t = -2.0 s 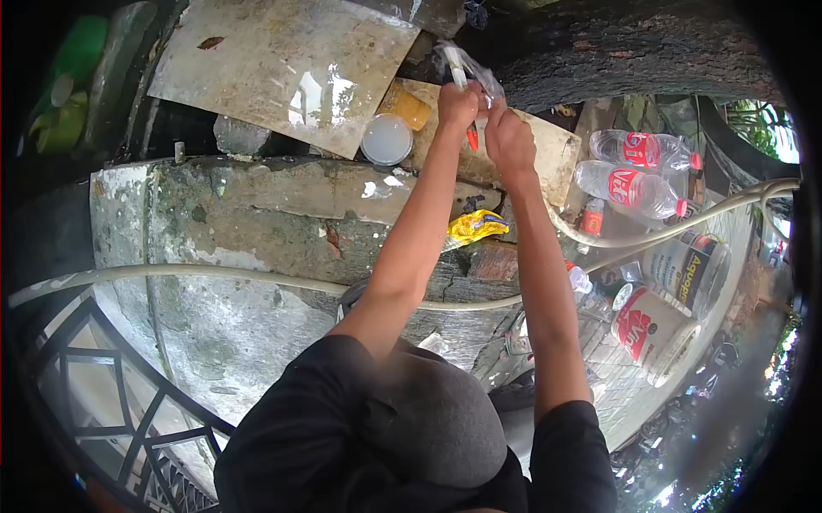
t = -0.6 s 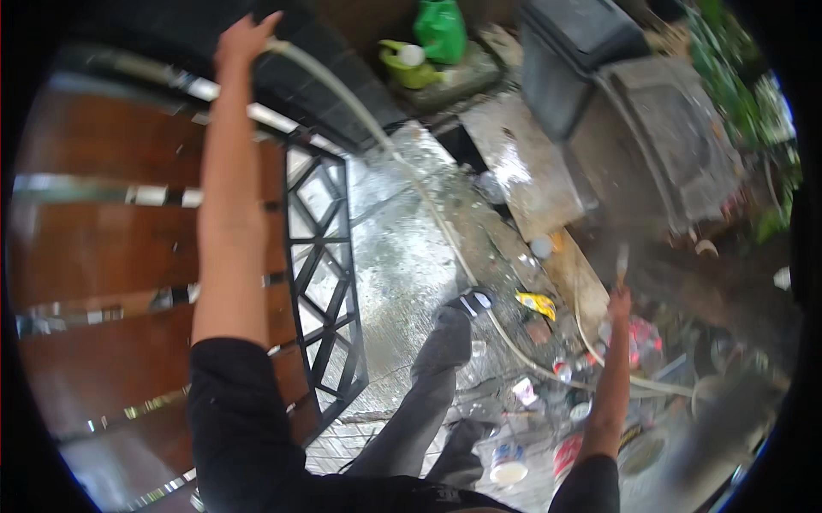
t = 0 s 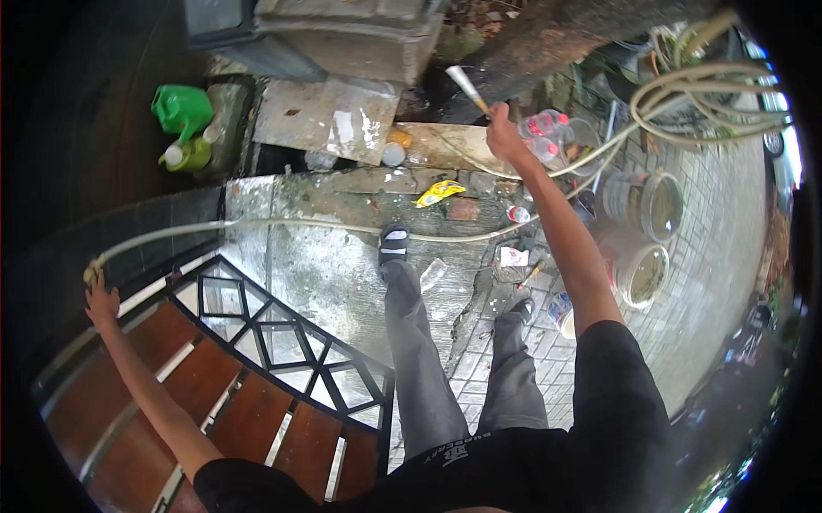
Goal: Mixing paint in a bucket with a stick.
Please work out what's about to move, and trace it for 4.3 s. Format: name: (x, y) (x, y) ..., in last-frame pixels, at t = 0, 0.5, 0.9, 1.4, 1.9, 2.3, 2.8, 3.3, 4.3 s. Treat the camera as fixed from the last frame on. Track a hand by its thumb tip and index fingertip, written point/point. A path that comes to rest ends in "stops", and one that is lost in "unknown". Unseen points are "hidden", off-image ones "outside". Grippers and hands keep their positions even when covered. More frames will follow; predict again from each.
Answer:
paintbrush with orange-tipped wooden handle: (475, 97) (516, 111) (540, 140) (527, 186) (575, 356) (542, 397) (556, 407) (617, 364) (579, 440)
white paint bucket with blue label: (565, 317) (565, 317) (565, 317) (565, 317) (565, 317) (567, 312) (583, 331) (616, 371) (594, 465)
left hand: (106, 298)/(97, 284) (305, 182)/(306, 176) (381, 135)/(428, 141) (460, 210)/(455, 202) (539, 294)/(537, 287) (556, 305)/(554, 297) (573, 321)/(572, 311) (600, 360)/(604, 353) (578, 454)/(574, 451)
right hand: (474, 122)/(481, 110) (515, 131)/(527, 123) (547, 168)/(551, 162) (519, 206)/(522, 201) (567, 364)/(566, 361) (539, 405)/(538, 403) (552, 414)/(552, 414) (611, 376)/(613, 373) (582, 446)/(581, 442)

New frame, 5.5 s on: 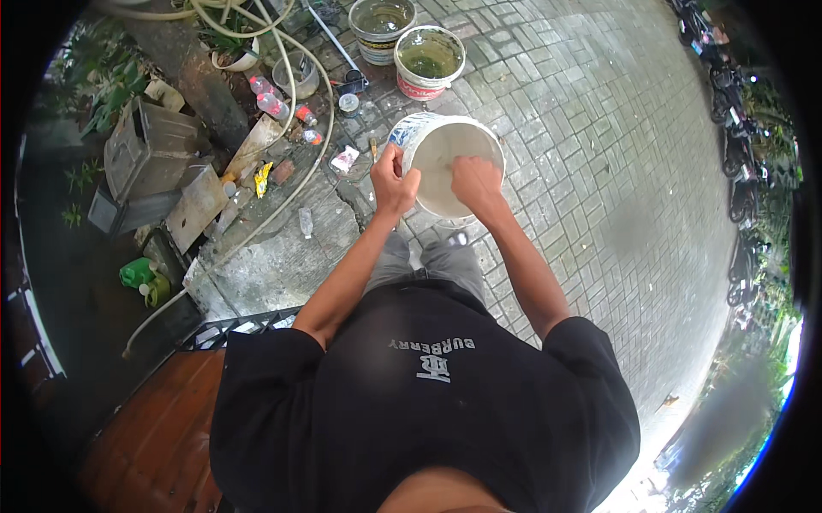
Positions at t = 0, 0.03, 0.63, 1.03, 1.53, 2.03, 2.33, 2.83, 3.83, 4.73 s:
paintbrush with orange-tipped wooden handle: (451, 167) (446, 172) (521, 137) (580, 119) (642, 96) (623, 101) (628, 96) (620, 105) (613, 107) (605, 116)
white paint bucket with blue label: (448, 164) (459, 161) (608, 126) (655, 115) (677, 90) (690, 95) (691, 102) (691, 107) (691, 112) (670, 105)
left hand: (414, 171)/(401, 169) (420, 166)/(407, 164) (533, 127)/(525, 127) (592, 106)/(585, 104) (626, 77)/(622, 73) (646, 86)/(642, 83) (645, 93)/(641, 90) (644, 96)/(641, 96) (641, 103)/(639, 100) (616, 103)/(612, 103)
right hand: (456, 174)/(452, 173) (460, 176)/(456, 177) (555, 136)/(550, 136) (615, 122)/(612, 122) (673, 102)/(671, 99) (645, 100)/(643, 103) (644, 99)/(644, 103) (642, 106)/(640, 109) (639, 112)/(635, 112) (631, 110)/(633, 113)

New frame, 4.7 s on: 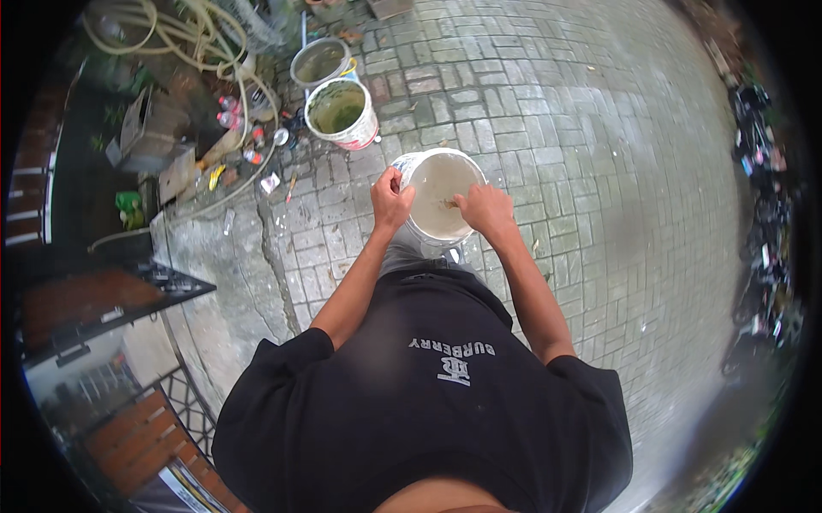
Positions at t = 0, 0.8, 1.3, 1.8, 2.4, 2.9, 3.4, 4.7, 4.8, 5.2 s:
paintbrush with orange-tipped wooden handle: (451, 203) (346, 199) (346, 199) (346, 199) (346, 199) (346, 199) hidden hidden hidden hidden
white paint bucket with blue label: (441, 194) (326, 191) (323, 212) (332, 176) (390, 45) (499, 7) (617, 19) outside outside outside
left hand: (407, 186)/(396, 186) (314, 208)/(306, 206) (312, 232)/(303, 230) (321, 196)/(313, 197) (371, 62)/(361, 63) (475, 10)/(464, 9) (597, 3)/(592, 1) outside outside outside
right hand: (458, 199)/(474, 204) (352, 99)/(351, 100) (345, 108)/(343, 111) (348, 68)/(350, 69) outside outside outside outside outside outside

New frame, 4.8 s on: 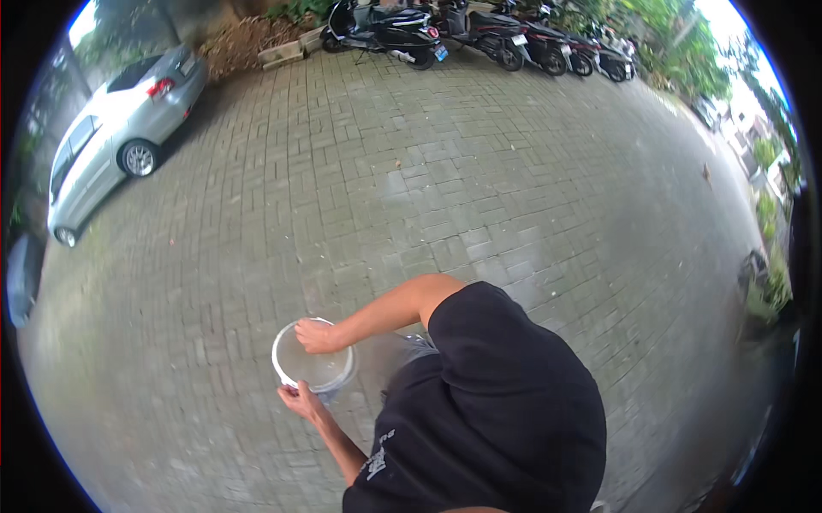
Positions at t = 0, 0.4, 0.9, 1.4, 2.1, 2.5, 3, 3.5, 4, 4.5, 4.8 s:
paintbrush with orange-tipped wooden handle: hidden hidden (150, 390) (119, 418) (99, 435) (88, 446) hidden hidden hidden hidden hidden
white paint bucket with blue label: (315, 358) (220, 341) (139, 392) (106, 419) (87, 436) (79, 443) (87, 464) hidden hidden hidden hidden
left hand: (300, 382)/(294, 387) (208, 366)/(205, 370) (141, 405)/(143, 410) (110, 429)/(112, 434) (91, 444)/(93, 447) (85, 451)/(87, 454) (89, 467)/(92, 469) unknown
right hand: (318, 343)/(318, 340) (225, 342)/(225, 338) (150, 383)/(152, 383) (113, 411)/(116, 410) (95, 430)/(96, 430) (86, 444)/(87, 444) (92, 465)/(93, 466) (100, 482)/(102, 484) unknown

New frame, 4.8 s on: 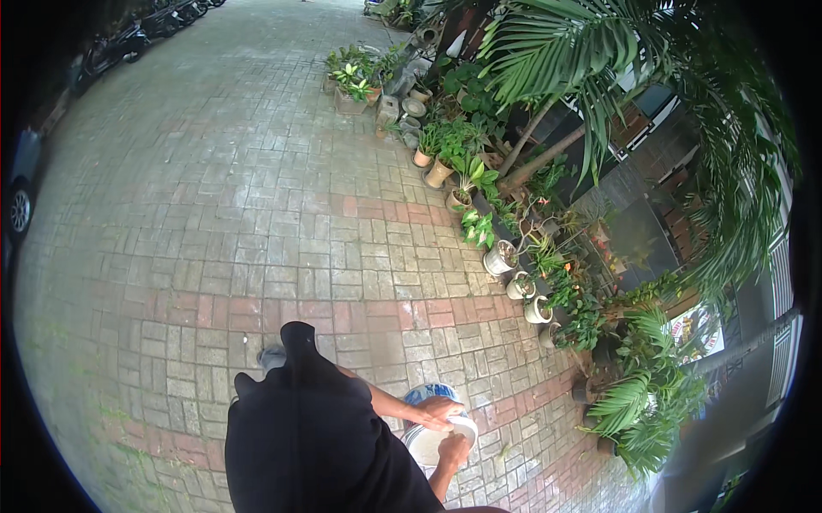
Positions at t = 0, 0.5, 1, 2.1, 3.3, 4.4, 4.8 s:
white paint bucket with blue label: (438, 430) (509, 509) outside outside outside outside outside
left hand: (451, 428)/(453, 416) (515, 506)/(514, 497) outside outside outside outside outside
right hand: (456, 435)/(455, 441) (499, 509)/outside outside outside outside outside outside

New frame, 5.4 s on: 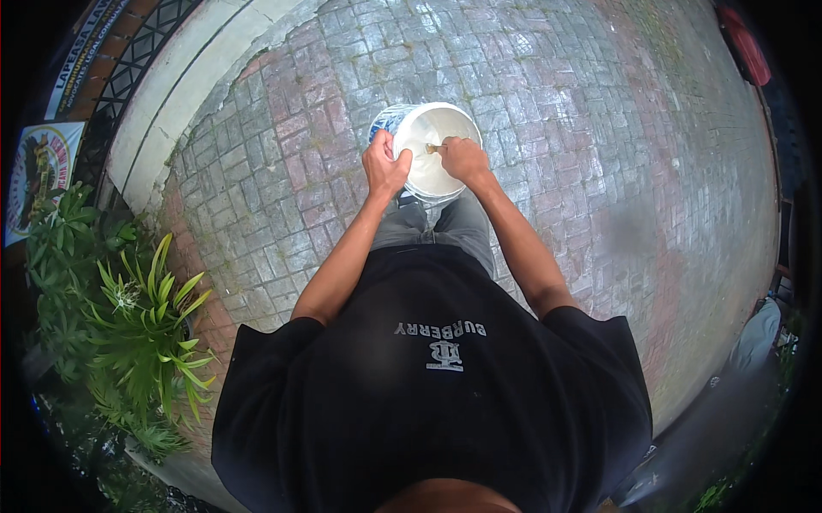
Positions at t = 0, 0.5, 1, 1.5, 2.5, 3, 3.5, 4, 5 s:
paintbrush with orange-tipped wooden handle: (434, 149) (455, 71) (436, 7) outside outside outside outside hidden hidden
white paint bucket with blue label: (430, 150) (456, 54) outside outside outside outside hidden hidden hidden
left hand: (403, 150)/(391, 150) (434, 53)/(422, 54) outside outside outside outside unknown
right hand: (444, 152)/(448, 153) (463, 64)/(465, 65) (445, 1)/(443, 4) outside outside outside outside unknown

